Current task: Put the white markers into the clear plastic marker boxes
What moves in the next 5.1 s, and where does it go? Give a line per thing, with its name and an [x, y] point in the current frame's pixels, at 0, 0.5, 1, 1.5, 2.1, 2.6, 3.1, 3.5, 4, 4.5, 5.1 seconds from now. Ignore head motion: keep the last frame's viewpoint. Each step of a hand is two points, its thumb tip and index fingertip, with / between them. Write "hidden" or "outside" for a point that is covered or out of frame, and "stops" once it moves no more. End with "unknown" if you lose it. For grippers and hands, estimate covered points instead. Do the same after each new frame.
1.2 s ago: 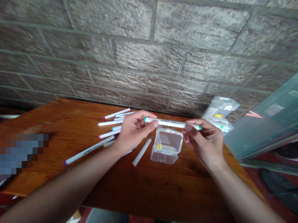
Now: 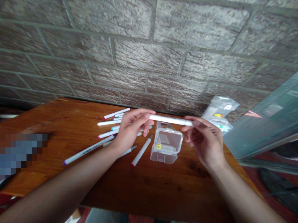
left hand: [152, 114]/[156, 113] [150, 113]/[155, 112] [149, 113]/[154, 111] [150, 112]/[154, 111] [159, 121]/[156, 118] stops
right hand: [193, 120]/[187, 118] [196, 120]/[187, 116] [198, 119]/[187, 116] [197, 118]/[189, 116] [185, 123]/[188, 120] stops

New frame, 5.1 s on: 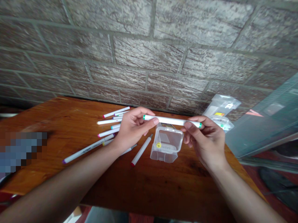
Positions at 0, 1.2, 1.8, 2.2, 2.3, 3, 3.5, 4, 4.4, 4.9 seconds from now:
left hand: [161, 121]/[154, 118] [156, 118]/[157, 116] [153, 114]/[155, 112] [152, 112]/[155, 111] [151, 112]/[155, 111] [149, 111]/[154, 108] [148, 110]/[154, 109] [148, 109]/[154, 108] [149, 110]/[154, 108] [154, 114]/[155, 111]
right hand: [186, 123]/[189, 121] [186, 122]/[189, 120] [190, 120]/[188, 118] [192, 119]/[188, 117] [193, 118]/[188, 117] [196, 117]/[188, 115] [197, 117]/[187, 115] [199, 117]/[188, 115] [198, 115]/[188, 113] [189, 119]/[188, 116]

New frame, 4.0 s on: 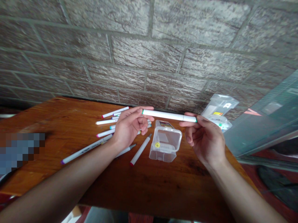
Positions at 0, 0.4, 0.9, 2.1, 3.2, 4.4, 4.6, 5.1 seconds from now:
left hand: [146, 109]/[153, 108] [147, 110]/[152, 107] [153, 113]/[154, 111] [156, 119]/[155, 115] [159, 120]/[155, 116] [156, 118]/[156, 114] [154, 116]/[155, 113] [151, 113]/[154, 111]
right hand: [197, 116]/[186, 114] [196, 115]/[186, 113] [187, 118]/[186, 115] [183, 123]/[186, 118] [181, 124]/[185, 121] [184, 121]/[186, 118] [186, 120]/[186, 118] [190, 117]/[186, 116]

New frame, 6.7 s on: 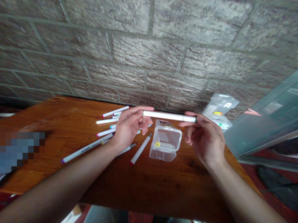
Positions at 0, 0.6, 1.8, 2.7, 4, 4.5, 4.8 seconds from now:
left hand: [146, 111]/[153, 109] [149, 111]/[155, 110] [159, 120]/[155, 116] [159, 122]/[156, 117] [158, 119]/[155, 115] [160, 121]/[156, 116] [158, 119]/[156, 115]
right hand: [196, 116]/[187, 114] [197, 114]/[188, 117] [183, 122]/[186, 120] [184, 121]/[187, 120] [183, 122]/[186, 120] [182, 122]/[186, 121] [184, 121]/[186, 119]

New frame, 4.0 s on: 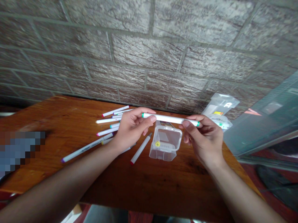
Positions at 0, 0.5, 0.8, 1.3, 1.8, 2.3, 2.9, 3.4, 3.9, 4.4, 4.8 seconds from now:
white marker with green ends: [170, 120] [171, 120] [171, 120] [170, 116] [168, 115] [167, 114] [168, 114] [168, 115] [169, 115] [170, 119] [171, 119]
left hand: [158, 119]/[156, 115] [160, 121]/[156, 116] [159, 118]/[156, 115] [153, 113]/[155, 112] [148, 109]/[151, 110] [148, 107]/[151, 108] [146, 108]/[150, 109] [146, 107]/[151, 109] [153, 110]/[153, 111] [160, 120]/[153, 115] [160, 120]/[155, 117]
right hand: [183, 121]/[187, 119] [182, 122]/[186, 120] [184, 120]/[187, 119] [188, 119]/[186, 116] [191, 116]/[186, 113] [193, 115]/[186, 112] [195, 116]/[186, 113] [195, 115]/[186, 113] [189, 117]/[186, 115] [183, 121]/[187, 119] [182, 122]/[187, 119]

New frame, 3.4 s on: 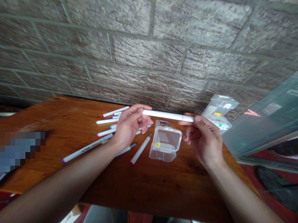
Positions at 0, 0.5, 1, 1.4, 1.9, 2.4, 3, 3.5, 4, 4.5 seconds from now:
left hand: [146, 108]/[151, 110] [153, 111]/[153, 112] [160, 120]/[153, 116] [160, 121]/[155, 118] [159, 120]/[155, 118] [158, 119]/[155, 117] stops
right hand: [195, 116]/[186, 114] [189, 118]/[186, 116] [183, 122]/[187, 120] [182, 122]/[187, 120] [183, 121]/[186, 120] [185, 121]/[187, 119] [183, 121]/[186, 119] [185, 120]/[186, 119] [180, 123]/[185, 121] [184, 120]/[186, 119]

